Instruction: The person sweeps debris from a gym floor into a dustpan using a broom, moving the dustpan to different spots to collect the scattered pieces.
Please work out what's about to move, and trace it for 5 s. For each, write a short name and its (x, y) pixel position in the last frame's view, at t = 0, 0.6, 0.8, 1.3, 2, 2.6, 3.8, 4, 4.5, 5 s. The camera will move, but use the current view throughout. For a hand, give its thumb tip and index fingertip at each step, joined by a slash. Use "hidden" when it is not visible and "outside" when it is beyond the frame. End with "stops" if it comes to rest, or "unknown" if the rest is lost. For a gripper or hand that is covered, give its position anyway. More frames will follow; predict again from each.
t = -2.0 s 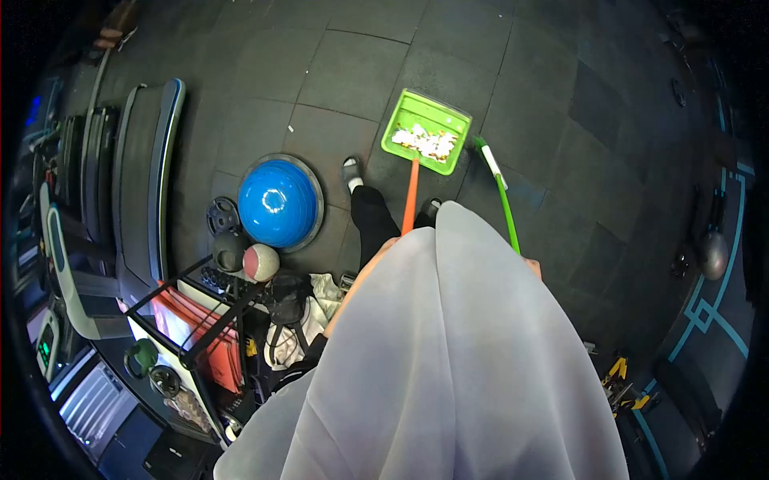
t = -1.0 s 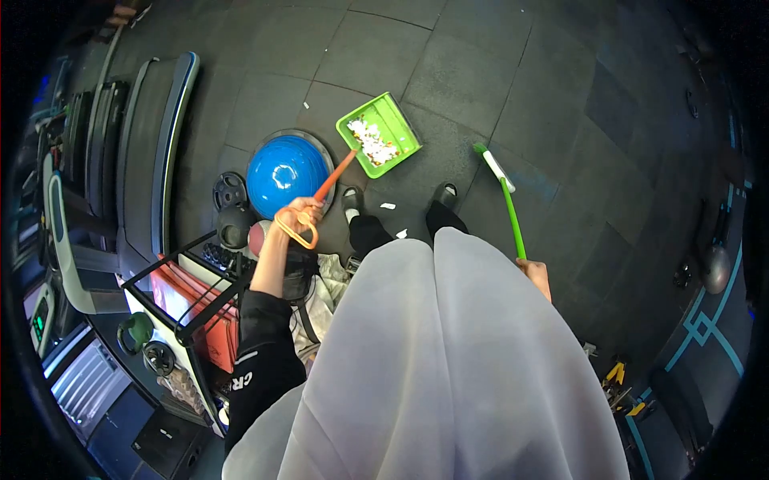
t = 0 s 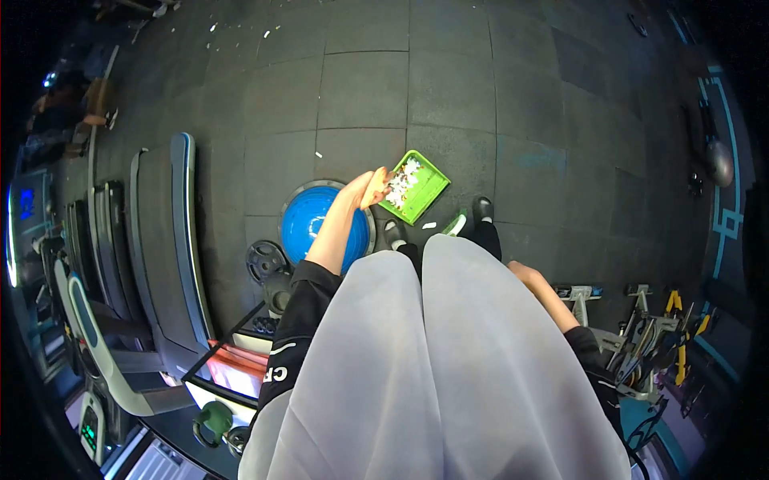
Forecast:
green dustpan with orange handle: (415, 187) (417, 209) (416, 213) (415, 208) (413, 212) (412, 212) (404, 209) (403, 208) (406, 205) (388, 176)
green broom: (454, 227) (465, 264) (460, 272) (446, 238) (450, 268) (456, 262) (435, 227) (438, 226) (443, 232) (454, 185)
left hand: (383, 176)/(386, 183) (406, 169)/(399, 168) (407, 181)/(401, 176) (408, 184)/(401, 180) (405, 187)/(398, 184) (407, 187)/(399, 181) (400, 183)/(399, 178) (400, 185)/(398, 176) (394, 182)/(397, 171) (289, 178)/(294, 168)
right hand: (503, 276)/(504, 281) (490, 292)/(489, 297) (475, 292)/(474, 296) (473, 295)/(473, 286) (446, 298)/(454, 297) (469, 312)/(472, 311) (448, 284)/(456, 273) (456, 297)/(465, 285) (449, 290)/(456, 283) (473, 268)/(470, 261)

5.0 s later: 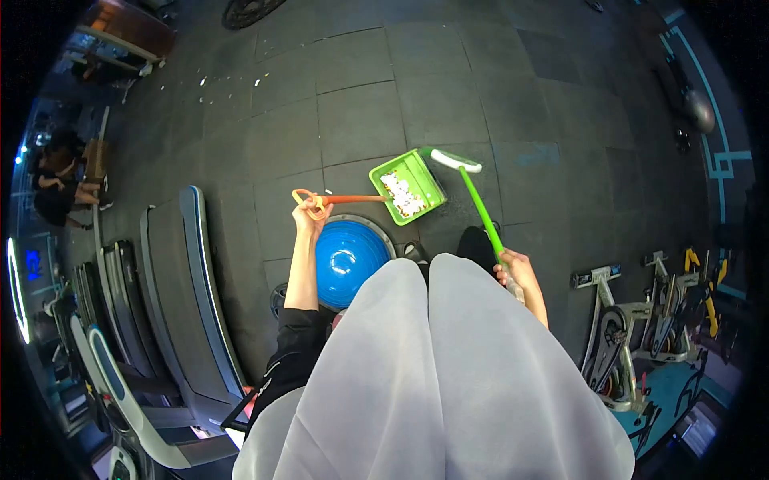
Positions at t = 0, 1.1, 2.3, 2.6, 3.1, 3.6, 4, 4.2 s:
green dustpan with orange handle: (406, 187) (264, 100) (227, 159) (219, 157) (213, 149) (227, 132) (256, 83) (285, 41)
green broom: (469, 182) (407, 108) (287, 203) (255, 188) (256, 176) (235, 123) (298, 78) (357, 69)
left hand: (314, 202)/(316, 194) (210, 161)/(209, 154) (204, 148)/(211, 140) (201, 150)/(208, 144) (201, 133)/(203, 134) (178, 123)/(185, 120) (199, 96)/(204, 92) (232, 49)/(234, 48)
right hand: (502, 254)/(497, 250) (446, 129)/(451, 137) (274, 244)/(277, 246) (252, 228)/(258, 229) (247, 224)/(251, 227) (238, 179)/(238, 185) (304, 113)/(297, 119) (346, 95)/(348, 96)

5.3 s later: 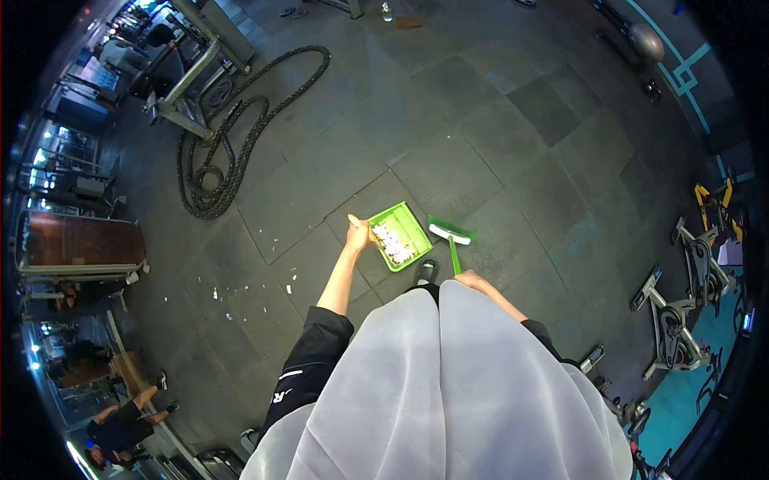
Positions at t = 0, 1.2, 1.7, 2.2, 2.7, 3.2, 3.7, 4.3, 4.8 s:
green dustpan with orange handle: (399, 236) (433, 141) (448, 111) (446, 119) (447, 110) (441, 96) (432, 103) (415, 95) (417, 118)
green broom: (453, 246) (502, 126) (490, 114) (500, 100) (492, 106) (494, 81) (506, 105) (464, 132) (441, 196)
left hand: (365, 221)/(367, 226) (390, 157)/(389, 153) (422, 104)/(423, 110) (413, 109)/(415, 116) (416, 105)/(417, 107) (385, 146)/(382, 141) (382, 176)/(383, 176) (357, 122)/(361, 127) (354, 127)/(360, 133)
right hand: (455, 282)/(457, 282) (514, 149)/(515, 150) (509, 139)/(511, 141) (533, 120)/(533, 125) (525, 123)/(527, 128) (534, 101)/(536, 105) (536, 111)/(537, 115) (480, 166)/(482, 170) (429, 231)/(428, 238)

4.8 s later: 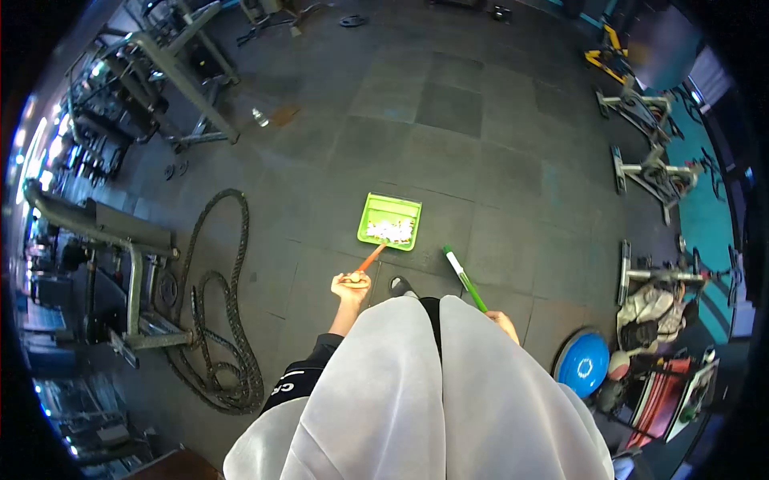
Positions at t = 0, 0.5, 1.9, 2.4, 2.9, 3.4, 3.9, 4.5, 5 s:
green dustpan with orange handle: (389, 224) (387, 285) (237, 348) (238, 372) (249, 409) (239, 426) (229, 415) (232, 403) (237, 396)
green broom: (466, 281) (467, 356) (347, 357) (336, 387) (356, 434) (344, 434) (336, 429) (309, 414) (282, 408)
left hand: (340, 274)/(350, 275) (329, 311)/(343, 298) (197, 377)/(203, 374) (204, 395)/(210, 392) (213, 433)/(218, 431) (210, 446)/(214, 443) (207, 434)/(212, 432) (207, 391)/(213, 396) (221, 376)/(227, 376)
right hand: (483, 317)/(483, 321) (468, 393)/(469, 394) (366, 397)/(368, 397) (356, 424)/(357, 423) (374, 472)/(369, 469) (359, 468)/(362, 468) (350, 464)/(353, 464) (314, 441)/(315, 442) (291, 444)/(293, 445)

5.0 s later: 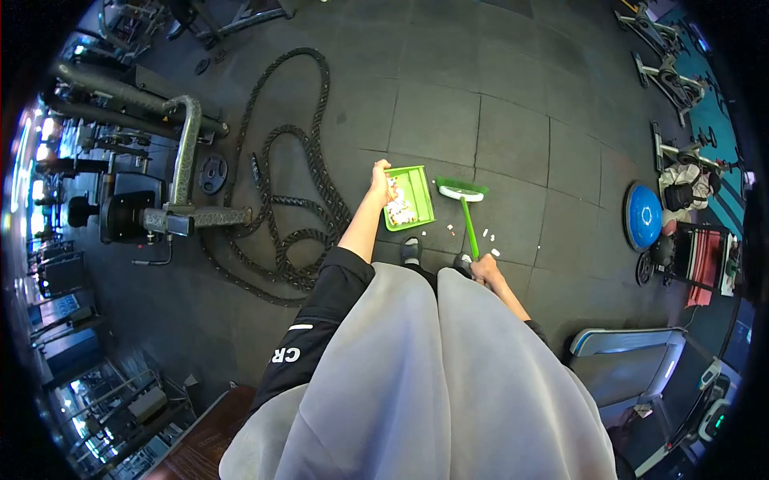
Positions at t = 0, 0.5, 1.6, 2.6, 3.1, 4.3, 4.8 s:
green dustpan with orange handle: (407, 198) (404, 201) (405, 203) (402, 213) (406, 257) (403, 305) (399, 310)
green broom: (465, 209) (481, 216) (493, 210) (499, 266) (532, 303) (470, 300) (481, 288)
left hand: (390, 164)/(390, 172) (383, 165)/(383, 172) (387, 164)/(385, 170) (343, 190)/(345, 199) (337, 251)/(343, 258) (356, 285)/(360, 292) (371, 293)/(369, 300)
right hand: (478, 265)/(477, 268) (507, 283)/(504, 277) (485, 263)/(483, 268) (512, 325)/(509, 327) (534, 336)/(534, 337) (487, 354)/(491, 349) (489, 344)/(490, 347)

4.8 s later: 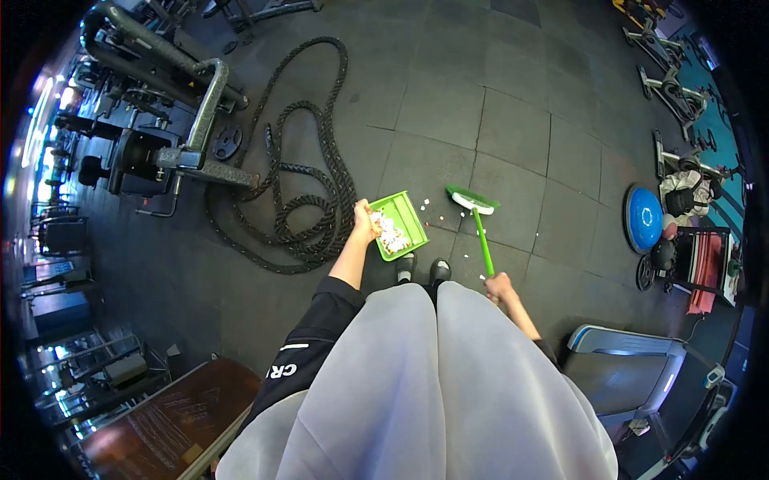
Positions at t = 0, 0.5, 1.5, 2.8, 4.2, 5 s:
green dustpan with orange handle: (396, 226) (392, 227) (382, 225) (378, 226) (373, 228) (369, 230)
green broom: (478, 221) (442, 242) (436, 251) (450, 230) (426, 243) (420, 242)
left hand: (371, 204)/(368, 212) (360, 205)/(361, 212) (351, 196)/(350, 204) (341, 198)/(341, 205) (346, 202)/(345, 210) (343, 206)/(344, 213)
right hand: (487, 283)/(489, 288) (496, 304)/(491, 306) (478, 301)/(480, 300) (480, 297)/(481, 284) (450, 293)/(455, 290) (445, 293)/(449, 286)

